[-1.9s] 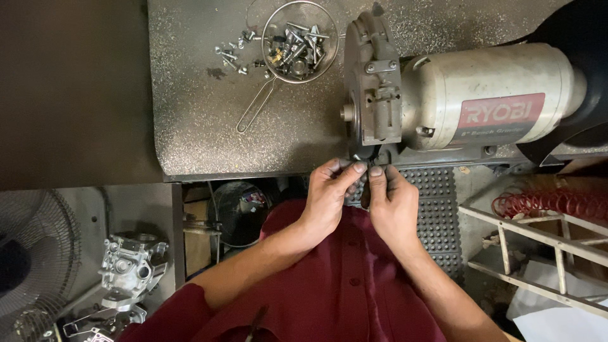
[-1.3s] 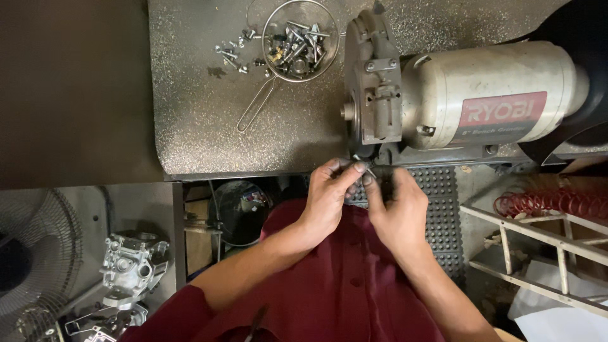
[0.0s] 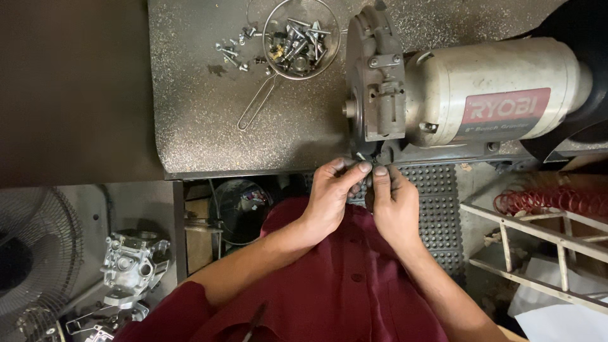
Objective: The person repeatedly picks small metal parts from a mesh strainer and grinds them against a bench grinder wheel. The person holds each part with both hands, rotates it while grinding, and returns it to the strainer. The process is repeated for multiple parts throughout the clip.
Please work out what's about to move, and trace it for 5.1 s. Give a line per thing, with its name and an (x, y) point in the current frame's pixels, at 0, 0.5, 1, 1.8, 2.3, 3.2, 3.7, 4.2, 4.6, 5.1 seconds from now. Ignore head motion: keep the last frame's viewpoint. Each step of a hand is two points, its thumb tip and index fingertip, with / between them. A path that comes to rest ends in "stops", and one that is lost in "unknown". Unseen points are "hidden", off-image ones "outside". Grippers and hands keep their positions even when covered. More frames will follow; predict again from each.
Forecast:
left hand: (371, 163)/(366, 169) (370, 162)/(365, 170) (355, 162)/(351, 169) (352, 154)/(351, 158) (355, 156)/(352, 160) (350, 155)/(350, 162) (350, 153)/(352, 169) (355, 153)/(357, 166) (354, 152)/(354, 164) (351, 150)/(351, 168)
right hand: (388, 167)/(375, 190) (376, 176)/(379, 177) (379, 167)/(375, 177) (386, 155)/(371, 172) (390, 151)/(377, 168) (386, 159)/(372, 178) (384, 152)/(373, 166) (387, 155)/(379, 173) (386, 151)/(376, 171) (383, 151)/(373, 170)

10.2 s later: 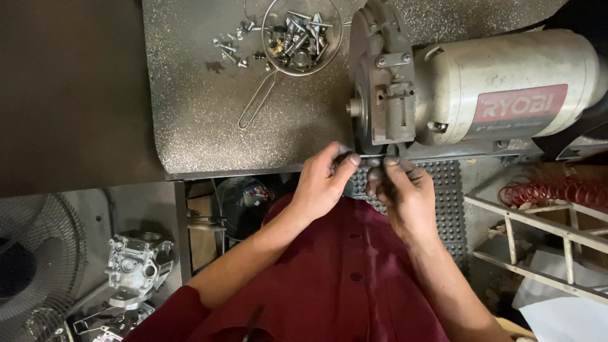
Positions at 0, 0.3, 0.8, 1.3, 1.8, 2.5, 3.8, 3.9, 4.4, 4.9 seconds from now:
left hand: (358, 158)/(355, 160) (356, 157)/(355, 172) (359, 156)/(356, 175) (359, 157)/(356, 176) (350, 160)/(350, 176) (351, 163)/(353, 173) (348, 162)/(350, 167) (345, 162)/(347, 166) (355, 167)/(349, 165) (354, 169)/(347, 166)
right hand: (387, 159)/(376, 165) (383, 165)/(375, 171) (377, 165)/(372, 165) (380, 169)/(375, 169) (375, 175)/(369, 174) (370, 169)/(367, 166) (365, 171)/(357, 168) (364, 173)/(357, 169) (375, 169)/(365, 171) (376, 176)/(362, 163)

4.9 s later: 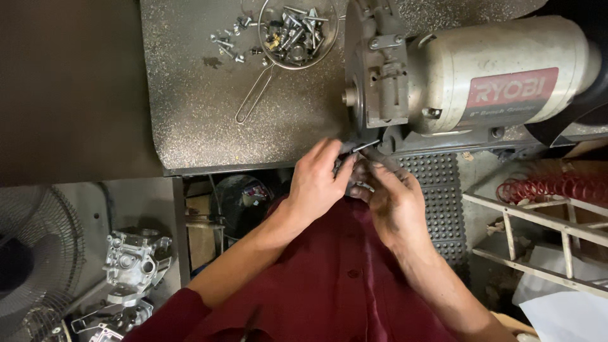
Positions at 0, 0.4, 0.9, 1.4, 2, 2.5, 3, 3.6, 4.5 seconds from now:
long silver bolt: (365, 145) (362, 149) (365, 153) (366, 163) (359, 146) (362, 146) (368, 152) stops
left hand: (351, 158)/(343, 156) (351, 158)/(347, 158) (352, 168)/(346, 169) (353, 166)/(348, 167) (358, 152)/(356, 151) (362, 150)/(361, 150) (368, 156)/(366, 155) stops
right hand: (372, 164)/(358, 152) (372, 169)/(356, 154) (365, 170)/(358, 162) (364, 174)/(367, 172) (369, 159)/(364, 162) (365, 154)/(365, 159) (369, 165)/(367, 166) (371, 165)/(370, 166) (366, 165)/(361, 166)

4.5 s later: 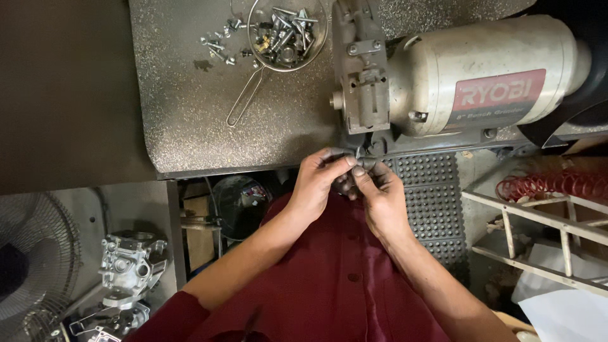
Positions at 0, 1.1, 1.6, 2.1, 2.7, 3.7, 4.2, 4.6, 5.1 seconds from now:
long silver bolt: (357, 155) (353, 154) (352, 156) (352, 160) (343, 143) (273, 92) (288, 33) hidden hidden
mesh strainer of metal parts: (288, 31) (288, 31) (288, 31) (288, 31) (288, 31) (278, 24) (287, 28) stops
short black screw: (246, 53) (246, 53) (246, 53) (246, 53) (246, 53) (246, 53) (246, 53) (246, 53) (248, 70)
left hand: (359, 161)/(356, 161) (353, 157)/(352, 156) (350, 160)/(347, 154) (351, 165)/(347, 154) (338, 146)/(338, 142) (233, 100)/(234, 101) (200, 56)/(194, 51) (214, 49)/(209, 42) (239, 73)/(237, 65)
right hand: (353, 168)/(350, 169) (352, 166)/(347, 169) (352, 164)/(352, 163) (349, 164)/(353, 160) (351, 152)/(345, 159) (273, 97)/(276, 102) (291, 40)/(286, 51) (273, 48)/(274, 51) (256, 73)/(259, 80)

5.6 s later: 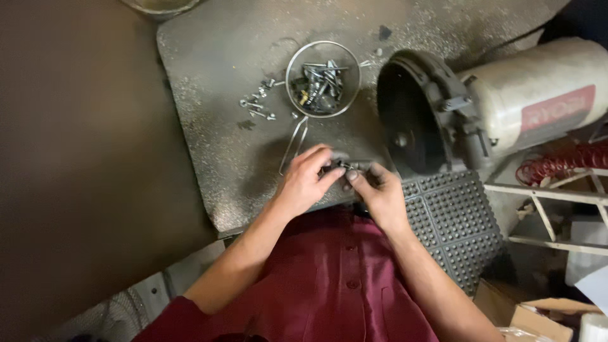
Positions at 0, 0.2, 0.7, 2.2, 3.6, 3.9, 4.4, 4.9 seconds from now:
short black screw: (344, 165) (364, 184) (405, 187) (417, 181) stops
left hand: (348, 170)/(333, 165) (371, 189)/(360, 183) (410, 194)/(408, 186) (421, 182)/(418, 183) (420, 183)/(416, 185) (421, 182)/(417, 184) (424, 184)/(419, 185) (425, 187)/(420, 186)
right hand: (346, 171)/(349, 176) (369, 193)/(369, 194) (426, 194)/(420, 198) (440, 178)/(435, 194) (436, 180)/(431, 194) (436, 179)/(434, 197) (438, 181)/(433, 199) (440, 184)/(435, 202)

